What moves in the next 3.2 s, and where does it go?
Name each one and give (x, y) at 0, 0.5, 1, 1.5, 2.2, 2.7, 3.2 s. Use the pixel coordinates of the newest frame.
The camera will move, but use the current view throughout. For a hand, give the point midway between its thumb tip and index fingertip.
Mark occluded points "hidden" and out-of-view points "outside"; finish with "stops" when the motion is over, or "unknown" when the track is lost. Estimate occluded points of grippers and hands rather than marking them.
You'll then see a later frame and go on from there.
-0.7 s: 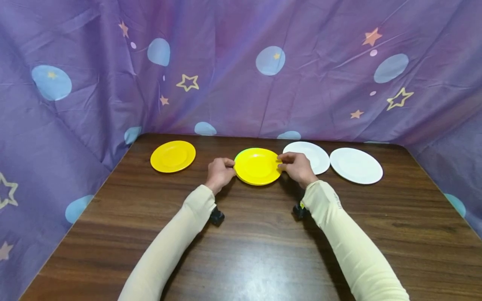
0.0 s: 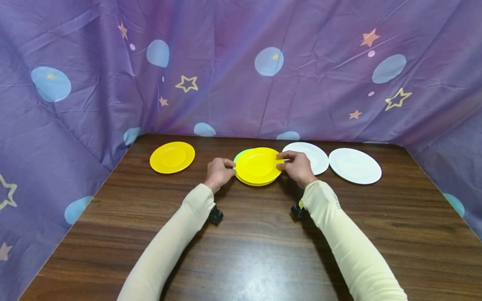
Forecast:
yellow plastic plate: (260, 166) (261, 166) (261, 167) (269, 168) (297, 171) (318, 172) (343, 170)
right hand: (283, 161) (283, 162) (283, 162) (292, 160) (317, 161) (338, 162) (364, 163)

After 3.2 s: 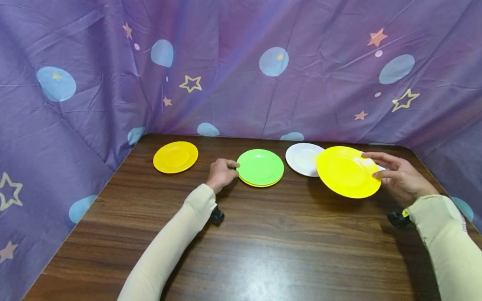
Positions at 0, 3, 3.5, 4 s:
yellow plastic plate: (349, 172) hidden (398, 211) (398, 212)

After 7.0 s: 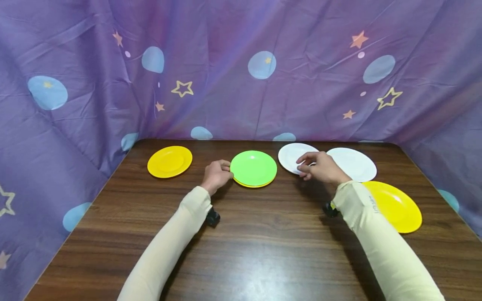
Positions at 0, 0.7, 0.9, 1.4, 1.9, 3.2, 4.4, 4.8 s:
green plastic plate: (253, 168) (253, 168) (253, 168) (253, 168) (253, 168) (250, 168) (244, 169) (241, 169)
left hand: (239, 170) (239, 169) (239, 169) (239, 169) (239, 169) (237, 169) (232, 168) (230, 168)
right hand: (303, 166) (284, 169) (281, 170) (281, 170) stops

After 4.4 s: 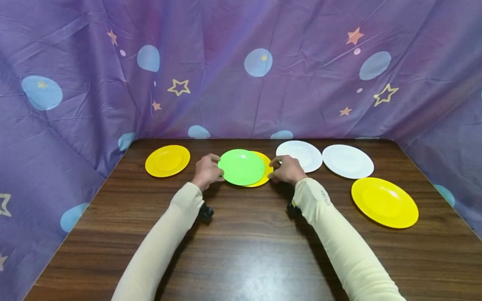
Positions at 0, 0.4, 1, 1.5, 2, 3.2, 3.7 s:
green plastic plate: (242, 167) (239, 167) (229, 167) (216, 166) (209, 170) (204, 178) (205, 177)
left hand: (229, 166) (227, 167) (216, 166) (204, 168) (195, 171) (193, 176) (194, 170)

